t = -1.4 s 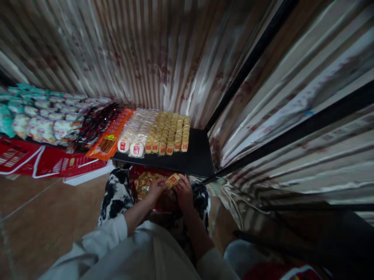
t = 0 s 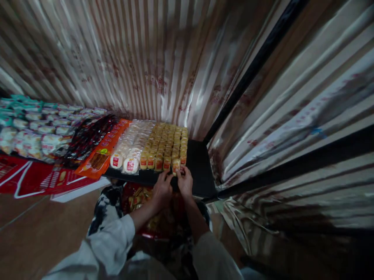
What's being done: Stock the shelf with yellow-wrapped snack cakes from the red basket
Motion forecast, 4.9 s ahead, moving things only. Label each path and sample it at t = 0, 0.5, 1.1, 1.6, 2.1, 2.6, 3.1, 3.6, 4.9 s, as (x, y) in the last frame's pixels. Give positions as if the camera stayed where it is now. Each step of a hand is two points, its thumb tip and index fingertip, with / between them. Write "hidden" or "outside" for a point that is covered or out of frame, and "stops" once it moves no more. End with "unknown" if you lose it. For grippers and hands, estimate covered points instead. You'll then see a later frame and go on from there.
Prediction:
right hand: (178, 169)/(179, 166) (176, 168)/(178, 165) (175, 166)/(176, 165) (178, 168)/(176, 165) (180, 166)/(178, 163) (177, 163)/(176, 160) (177, 160)/(177, 157) (164, 151)/(167, 144) (165, 141)/(173, 136)

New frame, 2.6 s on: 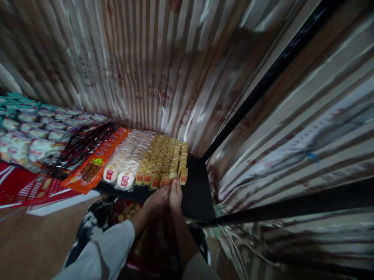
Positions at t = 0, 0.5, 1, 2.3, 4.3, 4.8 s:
right hand: (175, 181)/(173, 176) (174, 177)/(175, 173) (162, 166)/(165, 159) (164, 155)/(172, 150) (161, 234)/(157, 229) (159, 234)/(159, 222)

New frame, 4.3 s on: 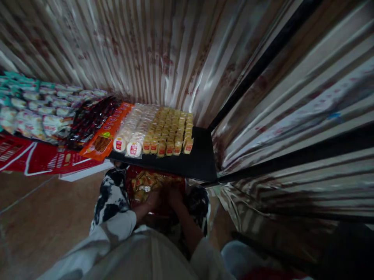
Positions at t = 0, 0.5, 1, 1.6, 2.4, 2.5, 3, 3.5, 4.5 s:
yellow-wrapped snack cake: hidden hidden (168, 184) (168, 183) (178, 180) (178, 179) (188, 164) (190, 151) (186, 147)
right hand: (170, 191)/(166, 188) (168, 192)/(168, 184) (166, 187)/(165, 184) (175, 185)/(174, 180) unknown

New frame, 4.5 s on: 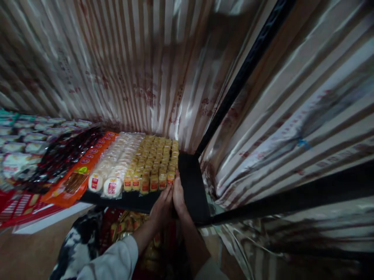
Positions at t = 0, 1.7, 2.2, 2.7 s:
right hand: (178, 177)/(176, 170) (183, 156)/(172, 154) (184, 154)/(177, 151) (184, 153)/(176, 150)

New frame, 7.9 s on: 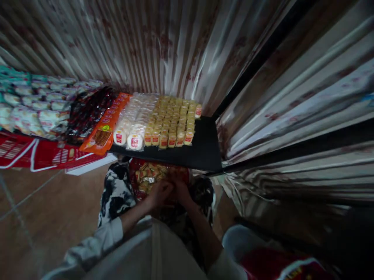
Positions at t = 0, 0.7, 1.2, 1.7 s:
yellow-wrapped snack cake: hidden (165, 181) (174, 176) (179, 174)
left hand: (170, 187)/(174, 189) (161, 185)/(163, 181) (172, 178)/(171, 176) (174, 176)/(175, 170)

